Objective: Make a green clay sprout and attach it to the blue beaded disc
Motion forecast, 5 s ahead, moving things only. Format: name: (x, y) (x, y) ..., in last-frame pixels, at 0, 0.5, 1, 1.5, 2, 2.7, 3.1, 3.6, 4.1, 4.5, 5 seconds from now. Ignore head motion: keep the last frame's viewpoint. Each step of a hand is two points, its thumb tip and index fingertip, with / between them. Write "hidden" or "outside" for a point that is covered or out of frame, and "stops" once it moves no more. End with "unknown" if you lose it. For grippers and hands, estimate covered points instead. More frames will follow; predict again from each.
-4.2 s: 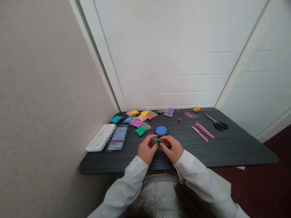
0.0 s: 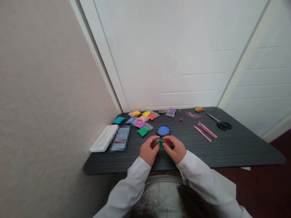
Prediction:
green clay sprout: (160, 142) (160, 143) (158, 141) (152, 140) (153, 149) (158, 158) (158, 147) (157, 143) stops
left hand: (160, 143)/(160, 138) (160, 144)/(160, 138) (159, 142)/(156, 137) (154, 140)/(152, 135) (154, 148)/(152, 134) (154, 162)/(152, 150) (155, 150)/(155, 140) (156, 143)/(154, 135) stops
right hand: (165, 145)/(162, 140) (164, 146)/(162, 140) (165, 145)/(162, 140) (166, 144)/(163, 139) (166, 143)/(164, 138) (166, 166)/(164, 153) (166, 156)/(164, 147) (165, 146)/(163, 141) (164, 147)/(162, 143) stops

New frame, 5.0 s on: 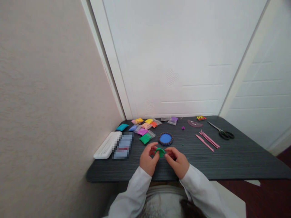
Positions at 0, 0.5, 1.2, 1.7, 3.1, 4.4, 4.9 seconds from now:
green clay sprout: (161, 151) (161, 151) (161, 151) (161, 151) (160, 152) (167, 172) (177, 198)
left hand: (159, 151)/(157, 144) (159, 151)/(158, 144) (159, 152)/(158, 144) (159, 152)/(158, 144) (159, 152)/(158, 144) (164, 176)/(162, 162) unknown
right hand: (166, 155)/(165, 152) (166, 156)/(165, 152) (167, 155)/(165, 152) (167, 155)/(165, 153) (167, 155)/(165, 152) (178, 180)/(178, 167) (183, 201)/(183, 195)

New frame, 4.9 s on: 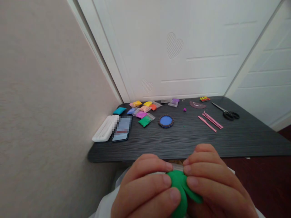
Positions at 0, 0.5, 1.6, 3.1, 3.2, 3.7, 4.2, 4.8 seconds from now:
green clay sprout: (181, 189) (183, 191) (167, 148) (165, 143) (166, 142) (167, 146) stops
right hand: (189, 193)/(190, 187) (190, 199)/(190, 189) (176, 164)/(176, 144) (166, 157)/(169, 137) (166, 153)/(168, 138) (168, 156)/(168, 139) stops

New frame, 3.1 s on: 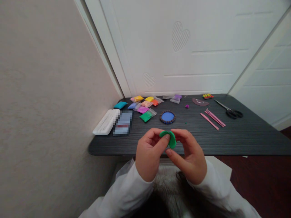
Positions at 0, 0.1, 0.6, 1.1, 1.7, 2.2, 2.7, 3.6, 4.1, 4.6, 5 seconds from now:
green clay sprout: (169, 138) (170, 137) (170, 141) (170, 142) (171, 142) (170, 142) (171, 141) (175, 141) (174, 151) (174, 146) (176, 144)
left hand: (170, 137)/(168, 136) (169, 136)/(169, 135) (163, 137)/(164, 132) (163, 139)/(163, 136) (163, 140)/(163, 137) (163, 140)/(163, 136) (164, 140)/(164, 137) (167, 142)/(171, 138) (168, 142)/(171, 140) (167, 144)/(171, 139) (169, 145)/(173, 137)
right hand: (169, 152)/(173, 132) (169, 148)/(171, 133) (171, 152)/(171, 134) (171, 153)/(172, 135) (171, 152)/(172, 135) (171, 152)/(172, 136) (172, 151)/(173, 135) (178, 150)/(175, 136) (174, 150)/(172, 136) (176, 145)/(174, 137) (176, 142)/(174, 135)

